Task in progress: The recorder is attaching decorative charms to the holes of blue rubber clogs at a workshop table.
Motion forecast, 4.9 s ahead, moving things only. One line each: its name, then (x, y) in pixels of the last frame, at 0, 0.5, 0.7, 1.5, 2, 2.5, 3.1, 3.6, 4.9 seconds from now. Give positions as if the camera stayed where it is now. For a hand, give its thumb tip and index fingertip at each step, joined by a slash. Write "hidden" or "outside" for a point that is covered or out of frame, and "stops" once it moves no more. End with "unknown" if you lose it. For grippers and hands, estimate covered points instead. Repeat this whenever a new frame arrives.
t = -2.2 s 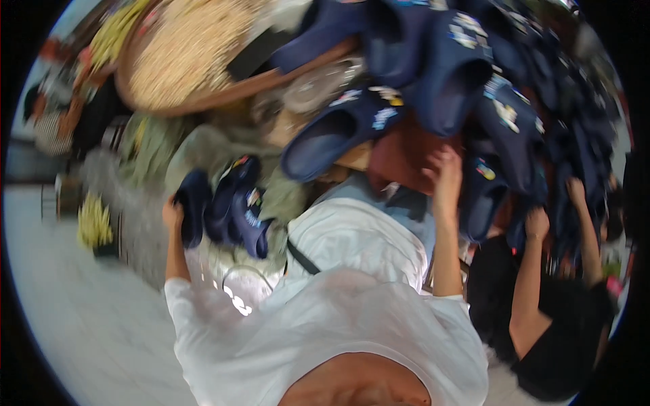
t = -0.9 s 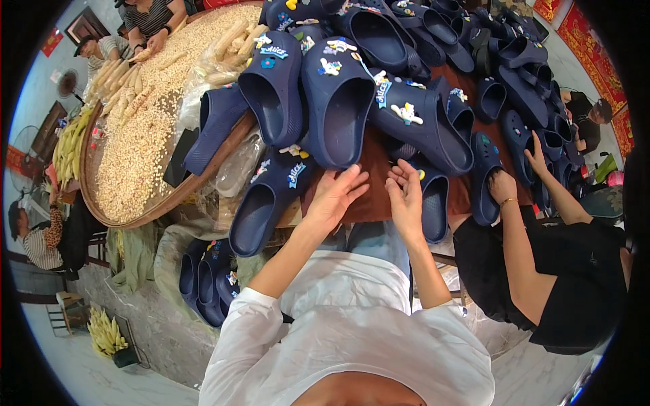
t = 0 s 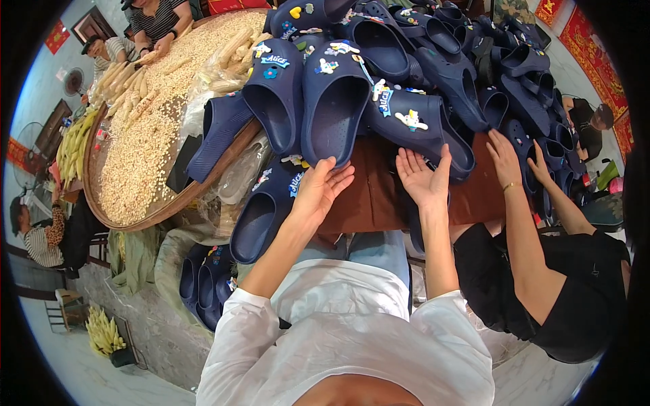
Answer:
navy clog with Alice and bunny charms: (334, 101) (339, 100) (337, 96) (352, 107) (355, 107) (352, 74) (354, 73) (339, 112) (339, 112)
navy rubber clog with holes: (419, 125) (420, 131) (417, 152) (369, 220) (367, 212) (361, 209) (361, 213) (366, 216) (352, 220)
blue Alice lettering charm: (384, 103) (382, 107) (368, 118) hidden hidden (340, 171) (338, 172) hidden hidden
white bunny charm: (411, 120) (405, 128) (384, 146) (345, 199) (343, 199) (344, 197) (343, 198) (345, 198) (336, 199)
left hand: (332, 158)/(338, 159) (334, 158)/(340, 159) (335, 153)/(343, 154) (358, 161)/(354, 162) (356, 157)/(355, 154) (346, 117)/(347, 117) (342, 106)/(340, 107) (341, 160)/(324, 141) (361, 219)/(365, 208)
right hand: (446, 144)/(414, 149) (439, 146)/(412, 151) (423, 175)/(409, 171) (362, 226)/(339, 228) (361, 246)/(355, 238) (373, 229)/(371, 219) (378, 221)/(376, 211) (383, 206)/(390, 202) (372, 179)/(376, 162)

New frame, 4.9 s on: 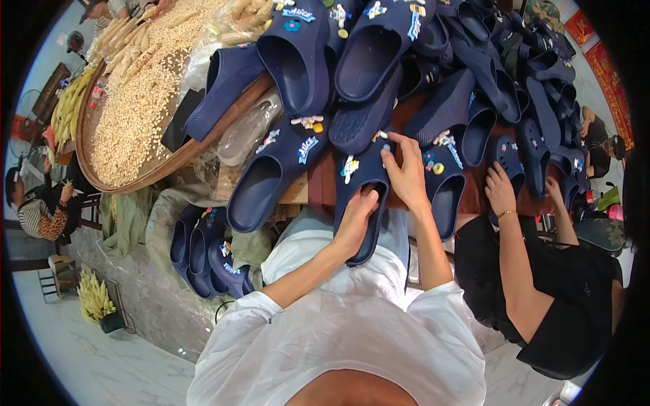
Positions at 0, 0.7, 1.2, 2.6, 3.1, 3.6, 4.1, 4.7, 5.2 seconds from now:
navy rubber clog with holes: (362, 193) (360, 205) (356, 203) (346, 212) (352, 208) (339, 211) (333, 219) (342, 211) (342, 207)
blue Alice lettering charm: hidden (374, 169) (374, 166) (365, 173) (384, 156) stops
white bunny charm: (348, 168) (354, 193) (351, 185) (346, 186) (353, 189) (352, 190) (347, 194) (371, 157) (388, 151)
white charm with blue hat: hidden (393, 208) (389, 207) (376, 217) (375, 224) (376, 222) (376, 227) (374, 226) (361, 225)
white bunny charm: hidden (393, 168) (392, 165) hidden (395, 194) hidden hidden hidden (378, 185)
small round blue charm: hidden (397, 190) (396, 191) hidden (389, 213) hidden hidden (389, 214) (375, 209)
left hand: (372, 193)/(376, 181) (369, 201)/(376, 196) (364, 194)/(371, 188) (335, 196)/(359, 181) (350, 199)/(362, 185) (342, 183)/(352, 186) (343, 204)/(348, 195) (340, 202)/(348, 191) (317, 218)/(328, 202)
right hand: (387, 153)/(394, 136) (375, 142)/(386, 106) (389, 169)/(393, 150) (372, 176)/(373, 165) (388, 151)/(389, 154) (365, 181)/(365, 169) (350, 205)/(347, 185) (377, 158)/(375, 157) (391, 151)/(396, 146)

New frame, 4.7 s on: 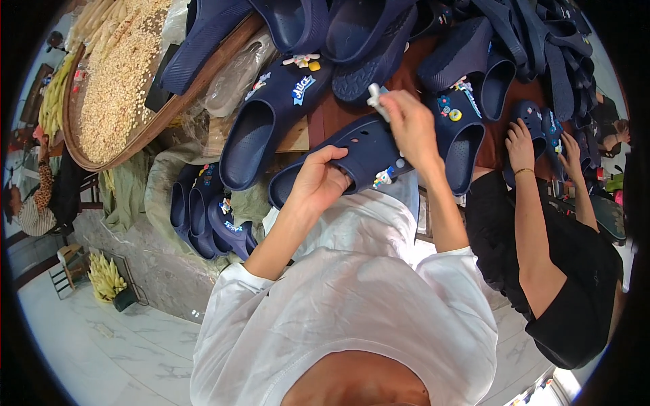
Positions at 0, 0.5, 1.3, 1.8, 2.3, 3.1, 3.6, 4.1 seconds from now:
white bunny charm: (378, 99) (397, 94) stops
white charm with blue hat: (384, 177) (369, 177) (373, 170) (383, 167) (379, 182) (403, 98) stops
small round blue charm: (400, 163) (384, 158) (387, 151) (390, 151) (392, 151) (379, 154) (382, 154) hidden
left hand: (344, 150)/(353, 138) (319, 169)/(331, 151) (361, 166)/(357, 153) (362, 168)/(362, 156) (360, 165)/(361, 157) (352, 191)/(341, 156) (336, 186)/(346, 160) unknown
right hand: (386, 101)/(383, 99) (401, 94)/(406, 88) (387, 148)/(398, 137) (370, 173)/(389, 159) (390, 178)/(389, 167) (400, 111)/(407, 96) (378, 134)/(390, 108) (377, 130)/(397, 116)

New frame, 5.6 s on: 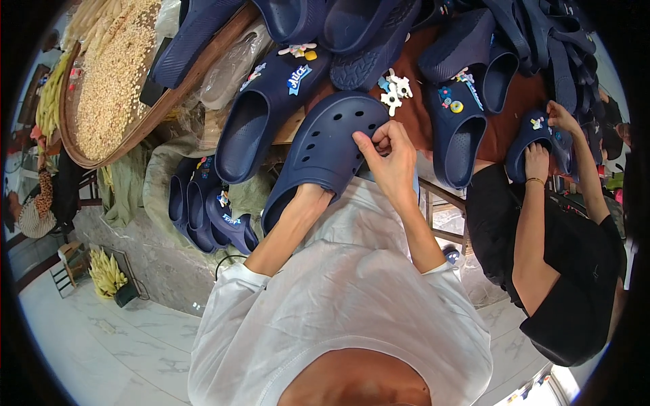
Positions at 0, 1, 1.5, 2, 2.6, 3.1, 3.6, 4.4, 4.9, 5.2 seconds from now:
navy clog with Alice and bunny charms: (357, 20) (357, 20) (357, 20) (357, 20) (357, 20) (357, 20) (357, 20) (357, 20) outside outside
navy rubber clog with holes: hidden hidden hidden hidden (295, 150) (156, 219) (189, 210) (186, 219) stops
right hand: (355, 140)/(378, 143) (368, 130)/(376, 131) (401, 97)/(403, 104) (410, 94)/(412, 85) (366, 110)/(367, 87) (332, 151)/(328, 136) (364, 142)/(364, 128) (391, 54)/(406, 45) (373, 39)/(402, 37) (384, 37)/(392, 42)

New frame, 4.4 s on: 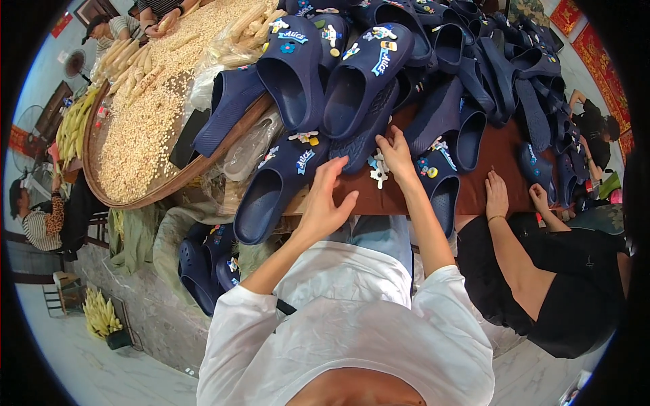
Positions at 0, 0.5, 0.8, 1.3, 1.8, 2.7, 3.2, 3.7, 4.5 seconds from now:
navy clog with Alice and bunny charms: (366, 78) (365, 78) (367, 79) (364, 76) (367, 78) (356, 102) stops
navy clog with heart charm: (366, 132) (369, 134) (369, 136) (378, 141) (380, 199) (349, 186) (349, 192) (342, 192) (342, 195)
small white cartoon charm: hidden hidden hidden hidden hidden (369, 187) (368, 186) (362, 193) (385, 164)
white long-eared bunny charm: hidden hidden hidden hidden (389, 157) (351, 157) (351, 157) (349, 160) (356, 164)
blue flower charm: hidden hidden hidden hidden (390, 174) (338, 178) stops
left hand: (350, 191)/(342, 157) (329, 138)/(344, 137) (330, 137)/(348, 135) (329, 135)/(349, 133) (337, 137)/(347, 140) (342, 246)/(337, 219) (359, 196)/(366, 190) (352, 196)/(356, 192) (350, 197)/(350, 189)
right hand: (379, 135)/(391, 126) (363, 124)/(388, 118) (372, 122)/(379, 124) (395, 139)/(388, 142) (373, 221)/(383, 207) (337, 231)/(341, 214) (365, 185)/(378, 183) (357, 191)/(374, 190) (393, 168)/(390, 162)

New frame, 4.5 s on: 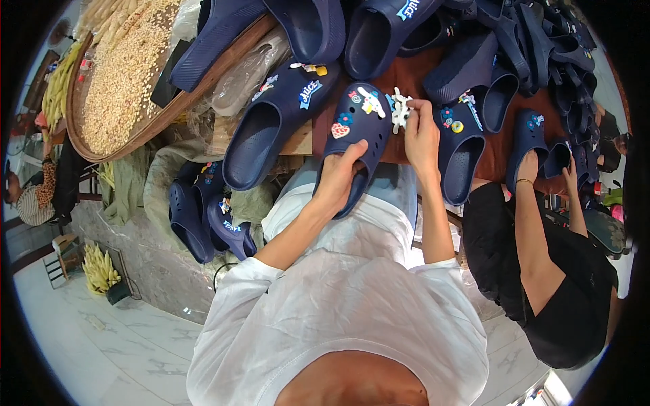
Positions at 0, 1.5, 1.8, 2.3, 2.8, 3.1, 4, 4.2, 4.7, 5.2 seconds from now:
navy clog with heart charm: (355, 140) (350, 143) (352, 142) (345, 145) (342, 148) (345, 150) (354, 148) (346, 155) (346, 159) (352, 150)
white long-eared bunny charm: (372, 103) (384, 114) (405, 117) (401, 94) stops
small lollipop charm with pink bow: (354, 96) (363, 103) (361, 106) (358, 112) (362, 117) (365, 121) (391, 82) (391, 82) (391, 82) hidden
blue flower charm: (345, 118) (348, 121) (348, 126) (342, 132) (347, 128) (349, 131) (351, 138) (353, 133) (376, 106) (395, 84)
left hand: (363, 141)/(361, 131) (341, 132)/(359, 116) (340, 140)/(359, 121) (339, 150)/(352, 127) (341, 143)/(358, 126) (340, 143)/(357, 130) (331, 131)/(353, 133) (333, 130)/(355, 130) (329, 136)/(350, 135) (330, 137)/(349, 133)
right hand: (413, 113)/(410, 106) (370, 116)/(386, 113) (383, 108)/(396, 109) (388, 92)/(396, 75) (359, 120)/(369, 112) (363, 120)/(373, 115) (397, 90)/(401, 83) (363, 127)/(363, 112) (354, 141)/(357, 131) (394, 87)/(398, 81)

